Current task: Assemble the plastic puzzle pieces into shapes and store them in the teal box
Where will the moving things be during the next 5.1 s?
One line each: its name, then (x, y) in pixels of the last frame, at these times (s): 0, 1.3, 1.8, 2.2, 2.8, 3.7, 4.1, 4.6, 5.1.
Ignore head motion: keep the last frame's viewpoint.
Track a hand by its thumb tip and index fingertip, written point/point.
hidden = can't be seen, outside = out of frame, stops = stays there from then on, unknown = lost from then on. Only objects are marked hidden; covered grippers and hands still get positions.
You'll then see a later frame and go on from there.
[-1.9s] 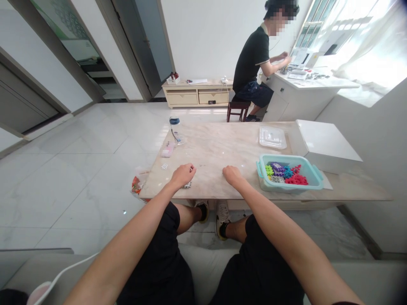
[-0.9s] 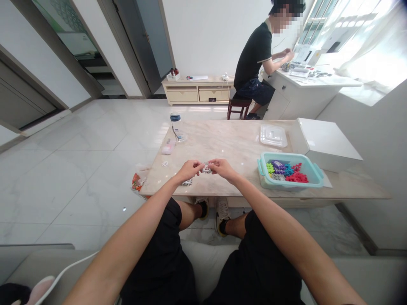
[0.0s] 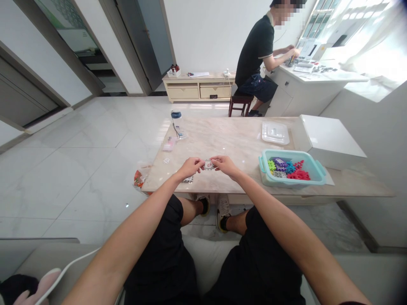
grey puzzle piece: (209, 165) (201, 164) (206, 160) (203, 162) (199, 169) (193, 177) (190, 177) (193, 178) (193, 178)
grey puzzle piece: hidden hidden (230, 166) (230, 166) (230, 166) (230, 166) (230, 166) (226, 166) (222, 162)
left hand: (207, 162)/(204, 168) (202, 160)/(200, 164) (206, 160)/(203, 164) (206, 163)/(205, 167) (191, 162)/(191, 162) (175, 163)/(176, 163) (174, 165)/(175, 164) (179, 164)/(181, 163) (198, 165)/(199, 162)
right hand: (210, 161)/(209, 161) (206, 161)/(206, 159) (205, 156)/(204, 162) (203, 161)/(205, 159) (186, 158)/(189, 159) (194, 184)/(196, 175) (191, 185)/(192, 176) (224, 164)/(225, 158) (222, 165)/(224, 161)

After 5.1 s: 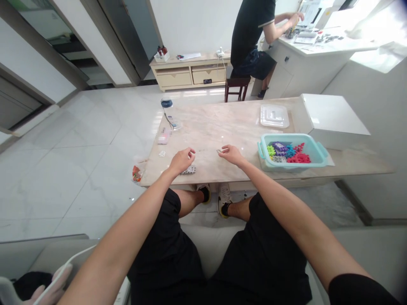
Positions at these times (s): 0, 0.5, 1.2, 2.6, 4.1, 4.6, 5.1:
grey puzzle piece: (219, 152) (204, 151) (204, 161) (195, 168) stops
stack of grey puzzle pieces: (279, 158) (279, 158) (279, 158) (279, 158) (307, 143) (227, 151) (206, 156)
left hand: (195, 156)/(196, 153) (205, 150)/(202, 153) (197, 157)/(193, 164) (181, 158)/(182, 159) (260, 154)/(256, 155) (226, 161)/(225, 150) (217, 161)/(211, 157)
right hand: (219, 154)/(221, 150) (205, 150)/(205, 150) (204, 167)/(201, 157) (207, 157)/(207, 152) (298, 145)/(303, 146) (224, 153)/(228, 156) (209, 152)/(208, 157)

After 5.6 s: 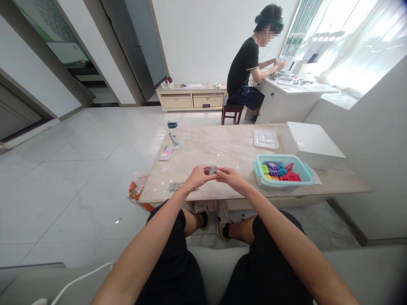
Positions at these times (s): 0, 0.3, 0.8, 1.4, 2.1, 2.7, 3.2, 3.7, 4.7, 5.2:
stack of grey puzzle pieces: (211, 170) (212, 168) (212, 162) (215, 166) (196, 161) (198, 162) (198, 160) (182, 158) (181, 174) (208, 167)
grey puzzle piece: hidden hidden hidden hidden (230, 171) (230, 179) (229, 183) (208, 184) (201, 186) (201, 186)
left hand: (219, 176)/(215, 174) (219, 174)/(215, 169) (212, 161)/(217, 162) (218, 167)/(218, 170) (206, 158)/(204, 161) (204, 157)/(202, 161) (203, 155)/(201, 160) (190, 156)/(189, 157) (188, 179)/(186, 171) (208, 168)/(212, 168)
right hand: (216, 171)/(212, 171) (215, 170)/(213, 168) (224, 159)/(221, 156) (216, 172)/(216, 159) (230, 172)/(233, 172) (233, 181)/(230, 175) (231, 188)/(230, 179) (209, 188)/(210, 182) (201, 181)/(197, 171) (209, 178)/(207, 161)

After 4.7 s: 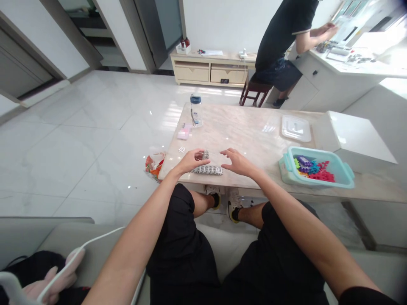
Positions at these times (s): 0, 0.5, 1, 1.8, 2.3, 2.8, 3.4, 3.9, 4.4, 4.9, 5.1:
stack of grey puzzle pieces: (203, 156) (239, 154) (243, 157) (233, 154) (234, 153) (230, 151) (213, 147) (212, 148) (216, 149) (207, 150) (200, 152)
grey puzzle piece: hidden hidden hidden hidden hidden (243, 153) (241, 155) (238, 155) (239, 163) (228, 170) (226, 170)
left hand: (211, 162)/(208, 153) (241, 155)/(242, 154) (249, 158)/(245, 162) (242, 160)/(235, 154) (240, 161)/(236, 150) (238, 159)/(232, 148) (223, 151)/(215, 148) (222, 151)/(214, 148) (223, 152)/(215, 149) (216, 154)/(209, 150) (209, 154)/(203, 154)
right hand: (222, 166)/(219, 154) (240, 165)/(239, 147) (242, 166)/(240, 152) (245, 149)/(243, 151) (239, 151)/(235, 160) (243, 152)/(238, 158) (239, 155)/(237, 158) (237, 157)/(235, 159) (235, 166)/(237, 162) (227, 175)/(226, 167) (224, 174)/(223, 166)

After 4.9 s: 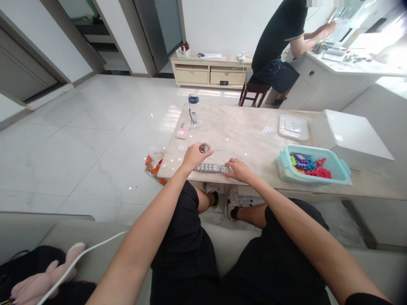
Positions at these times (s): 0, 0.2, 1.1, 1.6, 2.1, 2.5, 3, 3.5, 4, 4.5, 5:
stack of grey puzzle pieces: (205, 148) (198, 151) (239, 142) (243, 151) (227, 148) (213, 147) (214, 151) (233, 157) (239, 166) (230, 167) (230, 168)
grey puzzle piece: hidden hidden hidden hidden (240, 157) (230, 168) (228, 166) stops
left hand: (214, 152)/(207, 148) (207, 152)/(201, 152) (246, 146)/(242, 140) (250, 160)/(246, 147) (234, 157)/(231, 144) (222, 153)/(214, 143) (222, 156)/(215, 147) (237, 167)/(234, 151) (225, 185)/(227, 173) (201, 189)/(203, 181) (198, 191)/(201, 185)
right hand: (226, 174)/(224, 166) (223, 172)/(221, 165) (251, 145)/(245, 148) (244, 151)/(239, 159) (240, 159)/(239, 160) (230, 174)/(230, 166) (223, 168)/(225, 159) (236, 152)/(231, 158) (237, 170)/(237, 161) (226, 171)/(228, 165) (227, 172)/(228, 166)

